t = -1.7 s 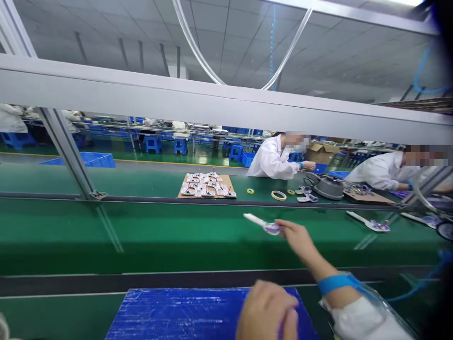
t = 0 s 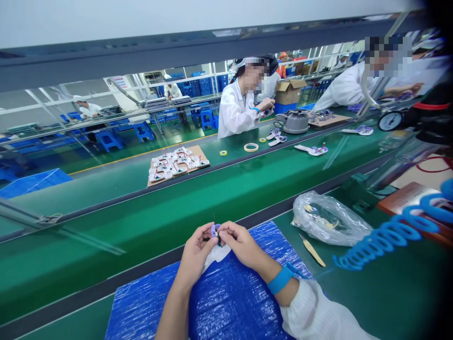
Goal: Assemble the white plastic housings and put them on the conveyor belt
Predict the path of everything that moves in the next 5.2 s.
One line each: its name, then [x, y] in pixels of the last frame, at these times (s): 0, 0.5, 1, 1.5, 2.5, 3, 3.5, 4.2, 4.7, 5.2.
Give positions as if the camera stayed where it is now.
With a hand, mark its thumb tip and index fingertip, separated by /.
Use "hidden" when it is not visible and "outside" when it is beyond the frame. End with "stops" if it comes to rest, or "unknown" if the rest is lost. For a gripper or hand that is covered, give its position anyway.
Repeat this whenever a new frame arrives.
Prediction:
white plastic housing with purple insert: [217, 246] [220, 248] [213, 251] [222, 244] [225, 246] [214, 232] [185, 207] stops
white plastic housing with purple insert: hidden hidden [334, 163] [334, 163] [334, 163] [334, 163] [334, 163] [334, 163] [334, 163] [259, 157]
left hand: [218, 237]/[214, 224] [219, 238]/[216, 225] [215, 236]/[213, 225] [220, 237]/[223, 225] [223, 237]/[228, 226] [208, 216]/[209, 206] [218, 210]/[218, 208] [260, 257]/[271, 255] [223, 233]/[230, 231] [223, 230]/[231, 229]
right hand: [221, 232]/[219, 236] [287, 216]/[283, 218] [222, 248]/[215, 249] [225, 237]/[224, 242] [228, 237]/[226, 243] [230, 230]/[226, 228] [231, 227]/[228, 233] [310, 182]/[301, 188] [309, 146]/[307, 149] [271, 169]/[276, 165]

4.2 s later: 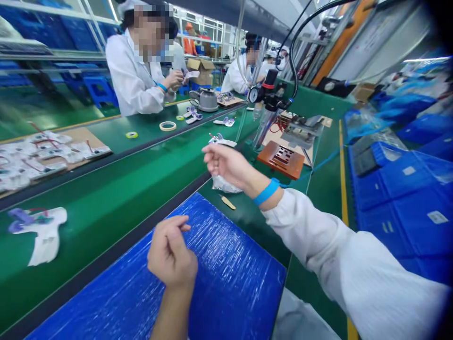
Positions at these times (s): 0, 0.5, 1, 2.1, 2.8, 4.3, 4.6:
white plastic housing with purple insert: [222, 142] [222, 142] [177, 138] [141, 215] [166, 229] [162, 240] [163, 242]
left hand: [171, 230]/[184, 222] [127, 228]/[144, 220] [128, 224]/[145, 218] [117, 221]/[111, 217] [142, 216]/[138, 209] [139, 223]/[143, 210] [142, 223]/[146, 209]
right hand: [207, 147]/[202, 154] [210, 118]/[209, 122] [182, 144]/[186, 140] [148, 222]/[143, 204] [206, 177]/[204, 180] [148, 217]/[149, 223] [149, 217]/[149, 224]

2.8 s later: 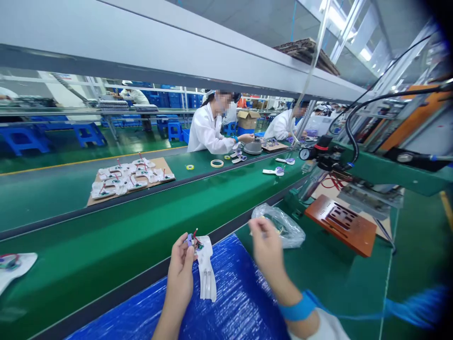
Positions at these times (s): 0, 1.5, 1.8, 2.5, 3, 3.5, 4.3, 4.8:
white plastic housing with purple insert: [204, 263] [190, 270] [189, 270] [163, 211] [53, 253] stops
white plastic housing with purple insert: [274, 171] [274, 171] [274, 171] [274, 171] [274, 171] [249, 191] [198, 234] [199, 239]
left hand: [193, 243]/[188, 233] [187, 248]/[191, 236] [189, 249]/[193, 236] [154, 201]/[150, 195] [180, 234]/[181, 231] [176, 234]/[180, 230] [208, 246]/[207, 237] [193, 236]/[196, 235]
right hand: [252, 223]/[249, 224] [194, 244]/[194, 251] [195, 245]/[193, 252] [210, 224]/[205, 227] [225, 201]/[221, 200] unknown

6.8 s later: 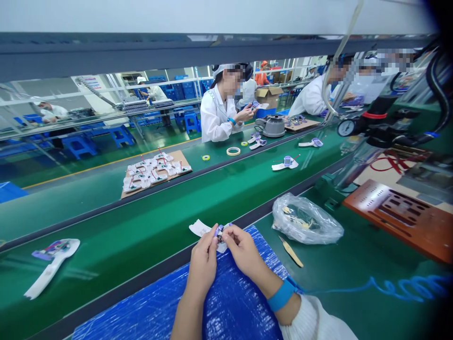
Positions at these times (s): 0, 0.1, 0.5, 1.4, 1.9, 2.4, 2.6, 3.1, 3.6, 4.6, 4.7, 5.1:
white plastic housing with purple insert: [211, 234] [210, 234] [210, 233] [210, 233] [155, 221] [112, 237] stops
white plastic housing with purple insert: [285, 164] [285, 164] [285, 164] [285, 164] [285, 164] [285, 164] [229, 179] [179, 250] [210, 245] [219, 251] stops
left hand: [216, 238]/[218, 224] [216, 238]/[218, 225] [216, 238]/[220, 225] [219, 238]/[222, 225] [195, 236]/[189, 220] [200, 231]/[202, 222] [202, 231]/[206, 223] [216, 235]/[216, 229] [217, 237]/[214, 228] [217, 236]/[223, 227] [218, 237]/[223, 227] [220, 239]/[226, 228]
right hand: [223, 233]/[223, 241] [223, 233]/[223, 241] [222, 234]/[222, 241] [223, 232]/[223, 239] [194, 202]/[194, 205] unknown

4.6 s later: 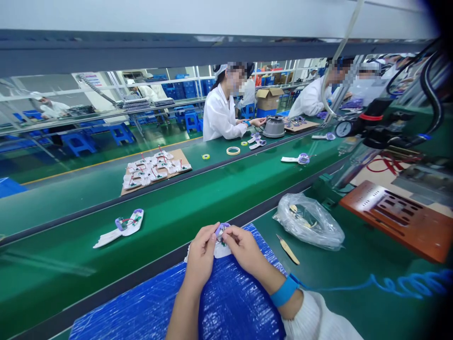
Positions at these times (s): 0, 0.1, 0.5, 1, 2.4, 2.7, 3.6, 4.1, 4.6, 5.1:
white plastic housing with purple insert: [218, 243] [218, 242] [220, 242] [222, 240] [222, 239] [214, 237] [129, 210] stops
white plastic housing with purple insert: [296, 160] [296, 160] [296, 160] [296, 160] [296, 160] [296, 160] [246, 177] [241, 181] [225, 249] [222, 265]
left hand: [216, 233]/[221, 224] [217, 234]/[222, 224] [219, 235]/[225, 225] [217, 233]/[221, 223] [220, 236]/[224, 225] [217, 233]/[218, 220] [195, 229]/[199, 221] [197, 231]/[203, 224] [227, 247]/[238, 235] [218, 233]/[214, 227]
right hand: [223, 234]/[222, 242] [224, 234]/[223, 243] [224, 234]/[223, 244] [224, 232]/[223, 238] [225, 233]/[226, 240] [223, 227]/[223, 233] [254, 167]/[256, 165] [252, 173]/[253, 172] [232, 222]/[230, 230] [231, 236]/[227, 236]

